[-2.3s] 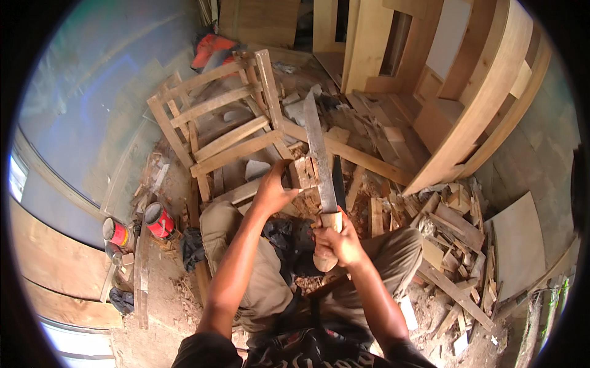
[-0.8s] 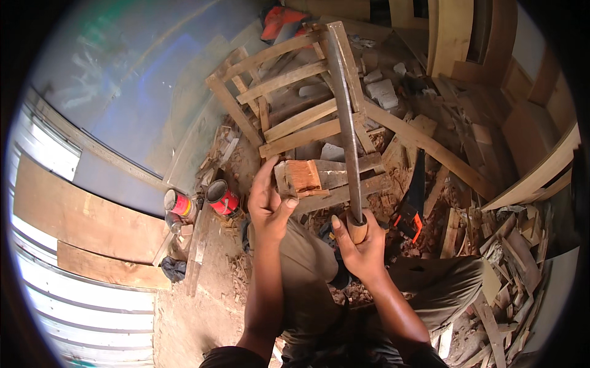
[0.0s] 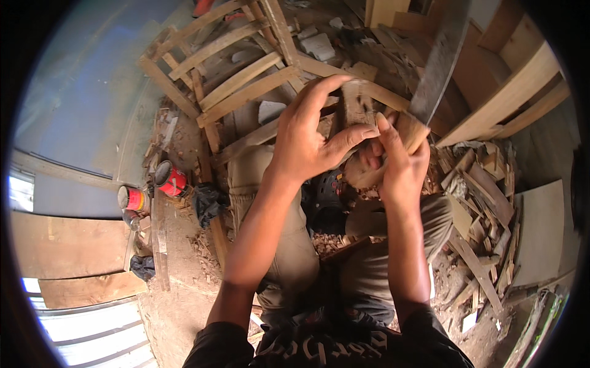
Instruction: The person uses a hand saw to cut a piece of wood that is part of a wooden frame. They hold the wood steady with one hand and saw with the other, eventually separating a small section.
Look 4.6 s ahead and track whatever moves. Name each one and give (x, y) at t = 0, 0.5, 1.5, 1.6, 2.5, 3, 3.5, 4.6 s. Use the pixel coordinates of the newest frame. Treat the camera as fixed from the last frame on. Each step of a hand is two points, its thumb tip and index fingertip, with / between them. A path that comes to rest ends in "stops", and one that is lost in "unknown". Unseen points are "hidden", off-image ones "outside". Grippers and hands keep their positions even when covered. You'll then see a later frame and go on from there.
machete with wooden handle: (431, 83) (420, 97) (345, 84) (351, 82) (364, 82) (403, 71) (380, 66) (348, 74)
short notched wooden piece: (358, 110) (370, 105) (335, 97) (339, 97) (351, 102) (338, 99) (336, 97) (341, 99)
left hand: (370, 130)/(344, 78) (372, 115)/(356, 81) (345, 102)/(324, 71) (347, 110)/(327, 73) (354, 121)/(338, 84) (340, 114)/(327, 79) (337, 112)/(324, 77) (347, 116)/(332, 79)
right hand: (383, 119)/(383, 125) (398, 123)/(399, 121) (344, 161)/(354, 145) (347, 159)/(357, 144) (359, 148)/(366, 144) (361, 146)/(370, 128) (352, 152)/(359, 136) (348, 157)/(357, 143)

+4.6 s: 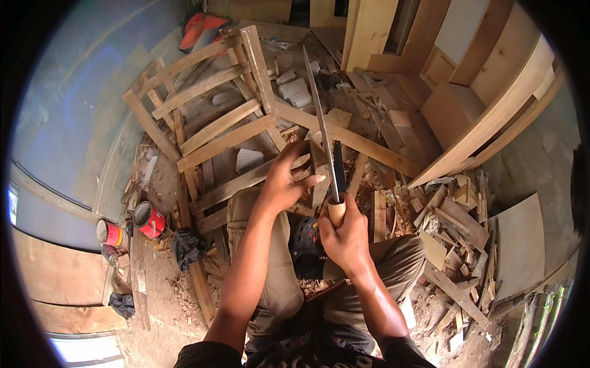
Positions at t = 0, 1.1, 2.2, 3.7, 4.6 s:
machete with wooden handle: (325, 138) (337, 127) (335, 157) (348, 158) (340, 164)
short notched wooden piece: (318, 161) (318, 156) (323, 169) (334, 175) (326, 172)
left hand: (323, 178)/(309, 140) (318, 171)/(304, 136) (327, 186)/(316, 148) (332, 196)/(324, 160) (325, 189)/(315, 154)
right hand: (324, 217)/(332, 202) (327, 209)/(338, 193) (332, 227)/(336, 220) (337, 234)/(342, 225) (333, 236)/(338, 233)

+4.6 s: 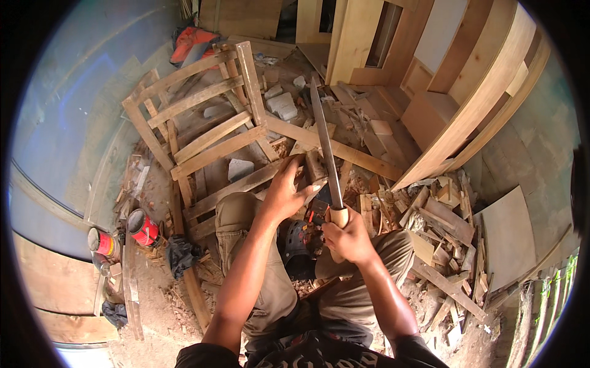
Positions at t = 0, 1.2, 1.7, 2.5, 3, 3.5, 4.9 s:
machete with wooden handle: (328, 161) (363, 162) (371, 163) (435, 168) (356, 187) (338, 189) (332, 181)
short notched wooden piece: (315, 170) (319, 186) (325, 190) (327, 188) (328, 190) (327, 195) (312, 196)
left hand: (315, 185)/(305, 155) (317, 203)/(307, 171) (318, 207)/(310, 175) (321, 205)/(314, 173) (322, 206)/(315, 175) (325, 211)/(318, 179) (312, 210)/(305, 177)
right hand: (324, 225)/(329, 222) (335, 244)/(343, 233) (347, 244)/(349, 238) (354, 247)/(360, 239) (348, 253)/(351, 247) (333, 250)/(332, 239) (316, 244)/(322, 242)

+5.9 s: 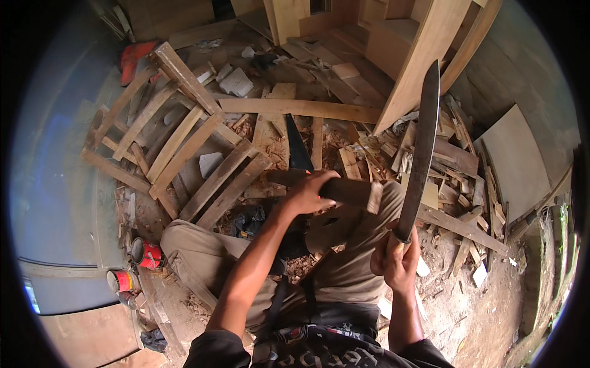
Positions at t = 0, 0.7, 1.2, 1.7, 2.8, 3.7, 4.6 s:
machete with wooden handle: (422, 161) (267, 138) (263, 139) (264, 141) (276, 139) (254, 147) (265, 133)
short notched wooden piece: (327, 189) (272, 164) (272, 164) (273, 165) (260, 161) (248, 158) (269, 153)
left hand: (333, 203)/(337, 176) (284, 179)/(266, 154) (282, 176)/(263, 153) (282, 176)/(264, 152) (299, 58)/(300, 20) (248, 77)/(225, 102) (286, 179)/(259, 152)
right hand: (393, 242)/(387, 225) (279, 210)/(290, 198) (285, 210)/(297, 207) (289, 214)/(300, 207) (291, 185)/(310, 200) (280, 207)/(295, 210) (289, 197)/(293, 195)

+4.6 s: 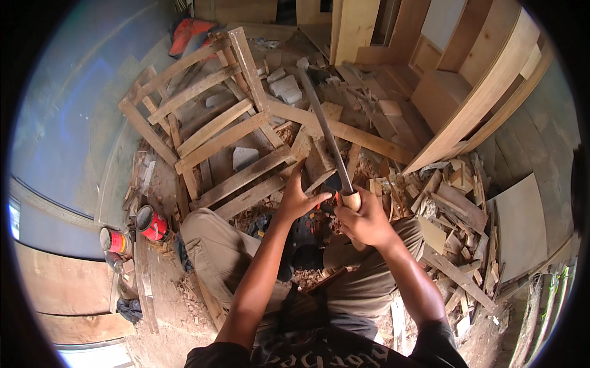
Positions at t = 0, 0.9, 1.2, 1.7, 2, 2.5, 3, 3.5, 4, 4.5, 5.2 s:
machete with wooden handle: (332, 145) (367, 138) (311, 134) (316, 138) (339, 137) (337, 144) (307, 155) (310, 164) (311, 161) (337, 156) (319, 167)
short notched wooden piece: (318, 164) (294, 167) (308, 165) (314, 166) (321, 167) (324, 171) (306, 185) (303, 190) (308, 185) (322, 184) (315, 181)
left hand: (327, 192)/(307, 160) (306, 189)/(297, 168) (316, 185)/(303, 163) (320, 185)/(305, 162) (320, 187)/(302, 162) (325, 190)/(309, 165) (310, 196)/(300, 174) (313, 200)/(304, 179) (315, 196)/(305, 176) (262, 134)/(263, 115) (327, 94)/(329, 70)
right hand: (337, 208)/(341, 207) (332, 210)/(338, 210) (319, 204)/(331, 193) (326, 195)/(337, 195) (338, 211)/(349, 202) (340, 207)/(353, 200) (314, 223)/(322, 230) (313, 234)/(326, 238) (317, 226)/(325, 234) (344, 215)/(354, 234) (335, 223)/(347, 235)

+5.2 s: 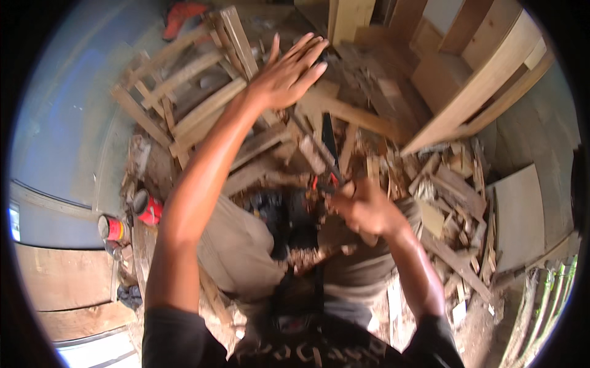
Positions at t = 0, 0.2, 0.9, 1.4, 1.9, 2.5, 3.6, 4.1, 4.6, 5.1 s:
machete with wooden handle: (313, 143) (305, 153) (256, 235) (230, 247) (227, 218) (256, 114) (305, 110) (351, 141) (305, 129) (274, 127)
short notched wooden piece: (309, 156) (305, 171) (277, 215) (256, 226) (246, 208) (246, 180) (266, 156) (250, 159) (268, 134) (276, 143)
left hand: (321, 68)/(324, 46) (308, 112)/(289, 114) (246, 189)/(232, 193) (227, 205)/(215, 208) (217, 228)/(213, 215) (233, 183)/(236, 171) (232, 148)/(241, 139) (200, 160)/(215, 145) (231, 119)/(230, 110) (258, 140)/(254, 126)
right hand: (329, 200)/(341, 212) (325, 212)/(334, 221) (284, 280)/(289, 276) (251, 293)/(261, 295) (251, 263)/(257, 261) (253, 189)/(263, 179) (279, 157)/(287, 161) (335, 156)/(334, 170) (308, 182)/(302, 190) (293, 195)/(289, 194)

